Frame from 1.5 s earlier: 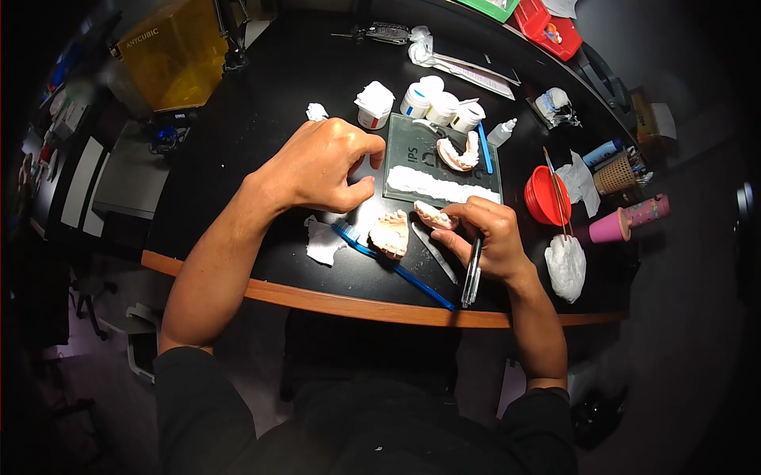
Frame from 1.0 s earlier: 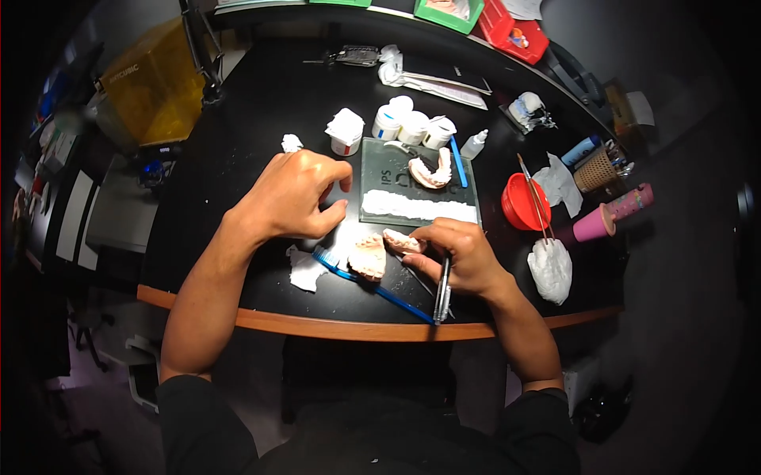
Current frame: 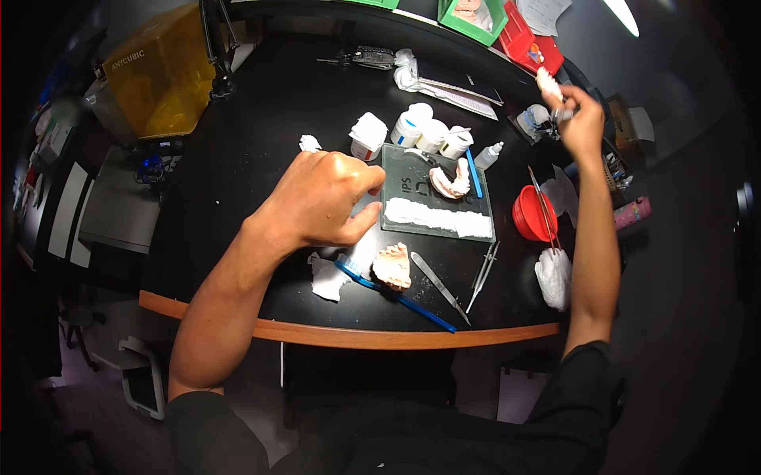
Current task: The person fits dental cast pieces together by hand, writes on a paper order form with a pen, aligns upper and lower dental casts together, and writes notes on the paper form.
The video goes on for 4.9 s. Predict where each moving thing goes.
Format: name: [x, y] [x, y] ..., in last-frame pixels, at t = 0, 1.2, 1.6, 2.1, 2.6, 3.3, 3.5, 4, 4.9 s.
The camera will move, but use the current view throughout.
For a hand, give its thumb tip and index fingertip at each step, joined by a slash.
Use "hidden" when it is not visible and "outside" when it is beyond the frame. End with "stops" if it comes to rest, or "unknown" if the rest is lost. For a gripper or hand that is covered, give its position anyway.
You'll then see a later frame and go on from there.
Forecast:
black and clear pen: [562, 115] [544, 45] [514, 203] [413, 309] [572, 83] [567, 50] [565, 55] [493, 245] [469, 213]
small partial dental cast: [548, 84] hidden [535, 54] stops
upper dental cast with beige teeth: [391, 266] [391, 266] [391, 266] [393, 263] [556, 71] [556, 41] [556, 40] [475, 181] [395, 159]
left hand: [372, 206]/[366, 193] [362, 193]/[358, 185] [359, 188]/[353, 181] [358, 186]/[355, 180] [364, 191]/[362, 185] [360, 189]/[361, 179] [359, 189]/[360, 179] [425, 210]/[428, 167] [407, 172]/[401, 140]
right hand: [545, 92]/[554, 91] [525, 52]/[526, 53] [473, 165]/[483, 159] [398, 290]/[395, 261] [555, 78]/[559, 74] [561, 54]/[563, 39] [559, 58]/[559, 43] [483, 209]/[484, 189] [463, 199]/[464, 183]

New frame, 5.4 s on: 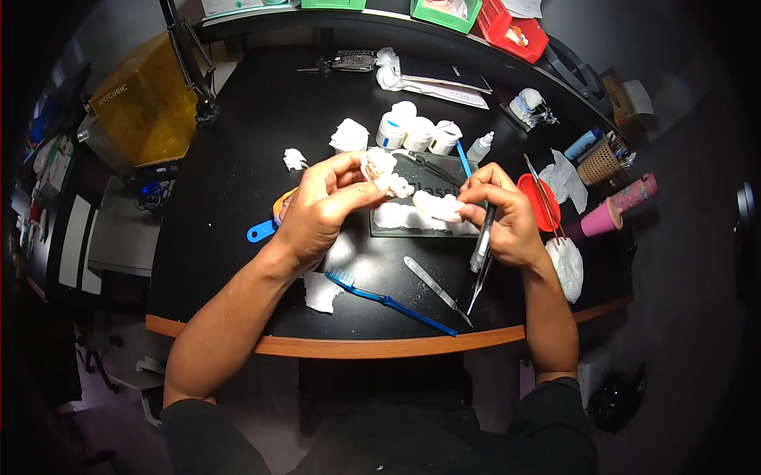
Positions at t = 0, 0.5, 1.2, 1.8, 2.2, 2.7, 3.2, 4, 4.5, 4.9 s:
black and clear pen: [483, 237] [464, 278] [427, 293] [432, 280] [474, 271] [468, 278] [472, 279] stops
upper dental cast with beige teeth: [384, 172] [387, 201] [364, 189] [377, 195] [391, 184] [412, 214] [414, 218] [416, 220] stops
white horseshoe-shaped lower dental cast: [438, 207] [399, 245] [382, 231] [398, 222] [445, 211] [440, 223] [444, 223] [447, 226] stops
left hand: [378, 187]/[388, 167] [374, 201]/[403, 193] [350, 190]/[377, 180] [361, 201]/[387, 176] [395, 196]/[398, 159] [421, 228]/[423, 184] [426, 241]/[431, 190] [423, 243]/[428, 194] [423, 250]/[429, 193] [424, 246]/[426, 207]
right hand: [458, 211]/[457, 204] [419, 247]/[417, 240] [394, 259]/[413, 237] [384, 259]/[410, 192] [421, 255]/[447, 176] [419, 274]/[445, 184] [424, 275]/[448, 183] [425, 278]/[452, 186] [423, 283]/[449, 193] [425, 288]/[444, 192]

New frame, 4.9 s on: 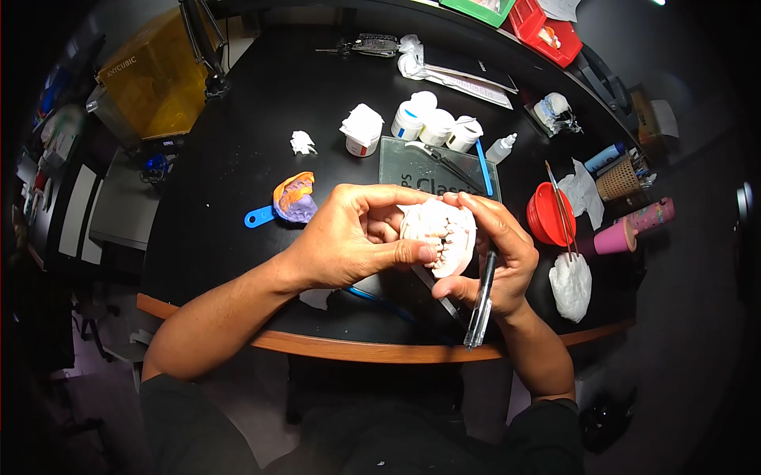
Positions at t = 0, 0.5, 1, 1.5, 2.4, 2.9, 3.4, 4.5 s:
black and clear pen: [482, 299] [484, 298] [481, 300] [456, 295] [456, 302] [449, 309] [457, 314] [486, 299]
upper dental cast with beige teeth: [422, 228] [424, 227] [424, 226] [425, 222] [424, 234] [422, 244] [423, 243] [428, 229]
left hand: [431, 253]/[437, 209] [432, 250]/[431, 214] [427, 254]/[436, 203] [425, 254]/[446, 188] [417, 264]/[448, 203] [409, 278]/[444, 211] [412, 285]/[434, 218] [421, 258]/[432, 203]
right hand: [427, 297]/[459, 196] [428, 299]/[455, 194] [426, 299]/[459, 193] [422, 276]/[454, 218] [426, 273]/[458, 227] [437, 271]/[452, 249] [433, 279]/[456, 249] [431, 294]/[461, 199]

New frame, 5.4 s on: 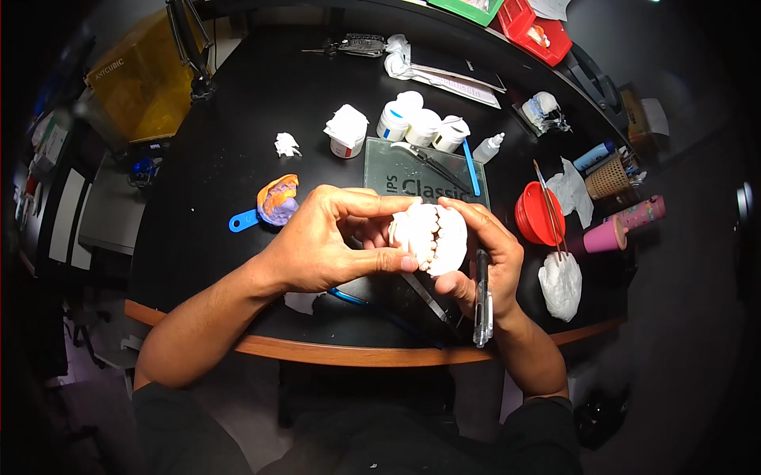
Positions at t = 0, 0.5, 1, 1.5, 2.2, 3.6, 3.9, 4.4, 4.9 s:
black and clear pen: [483, 298] [460, 302] [455, 304] [454, 301] [453, 302] [465, 309] stops
right hand: [423, 296]/[444, 201] [407, 295]/[443, 202] [409, 289]/[447, 215] [408, 286]/[448, 212] [409, 290]/[443, 209] [409, 311]/[443, 207] stops

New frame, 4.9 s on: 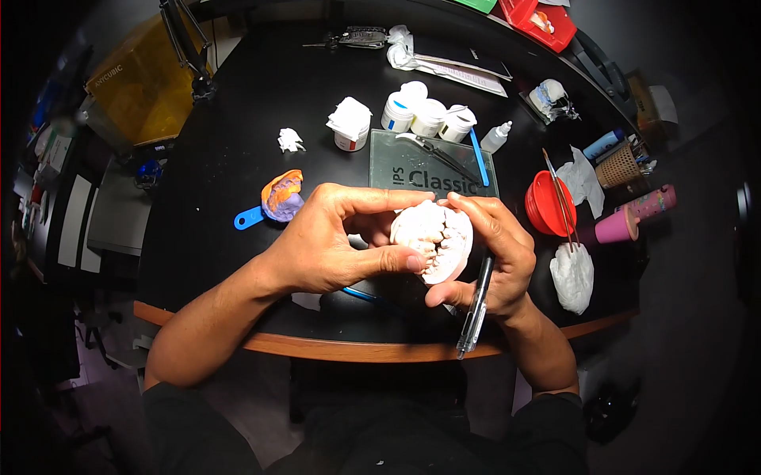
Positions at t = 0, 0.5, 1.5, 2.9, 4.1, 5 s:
black and clear pen: [476, 306] [470, 303] [447, 307] [476, 307] [468, 306] [457, 306]
left hand: [410, 269]/[425, 202] [411, 267]/[428, 198] [400, 277]/[434, 216] [418, 250]/[412, 228] [418, 246]/[424, 206] [408, 268]/[425, 198]
right hand: [418, 306]/[449, 200] [417, 297]/[447, 200] [428, 260]/[459, 232] [419, 306]/[448, 203] [415, 295]/[454, 200] [412, 291]/[454, 207]

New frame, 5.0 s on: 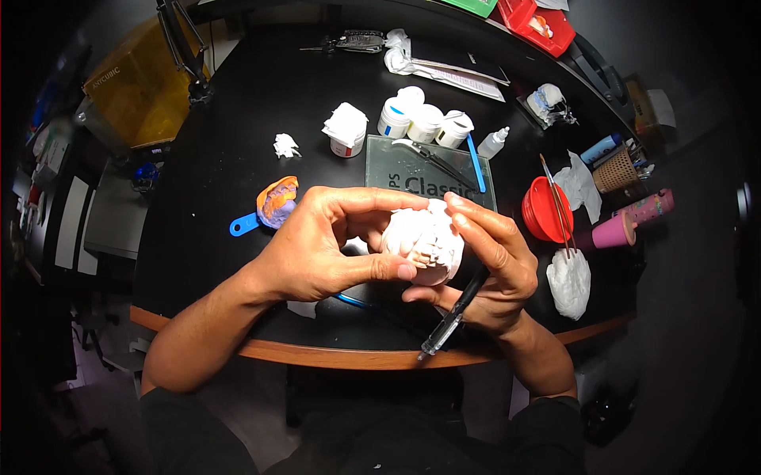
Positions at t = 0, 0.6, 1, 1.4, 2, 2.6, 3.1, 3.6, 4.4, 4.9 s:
black and clear pen: [452, 316] [445, 314] [454, 314] [429, 331] [584, 129] [551, 17] [550, 14] [578, 4] outside outside
upper dental cast with beige teeth: [408, 239] [407, 240] [407, 241] [400, 257] [588, 65] outside [542, 3] [543, 8] hidden hidden
white horseshoe-shaped lower dental cast: [444, 247] [440, 244] [441, 256] [417, 285] [579, 97] [541, 12] [540, 17] [544, 18] hidden hidden
left hand: [404, 278]/[421, 207] [406, 281]/[423, 207] [407, 265]/[419, 213] [413, 275]/[413, 233] [395, 243]/[400, 219] [386, 244]/[383, 238] [385, 249]/[369, 244] [386, 249]/[385, 244] [381, 247]/[374, 242] [379, 247]/[374, 240]
right hand: [407, 300]/[449, 217] [412, 286]/[445, 226] [409, 306]/[443, 212] [394, 319]/[405, 233] [555, 93]/[593, 46] [539, 20]/outside [549, 16]/outside outside outside outside

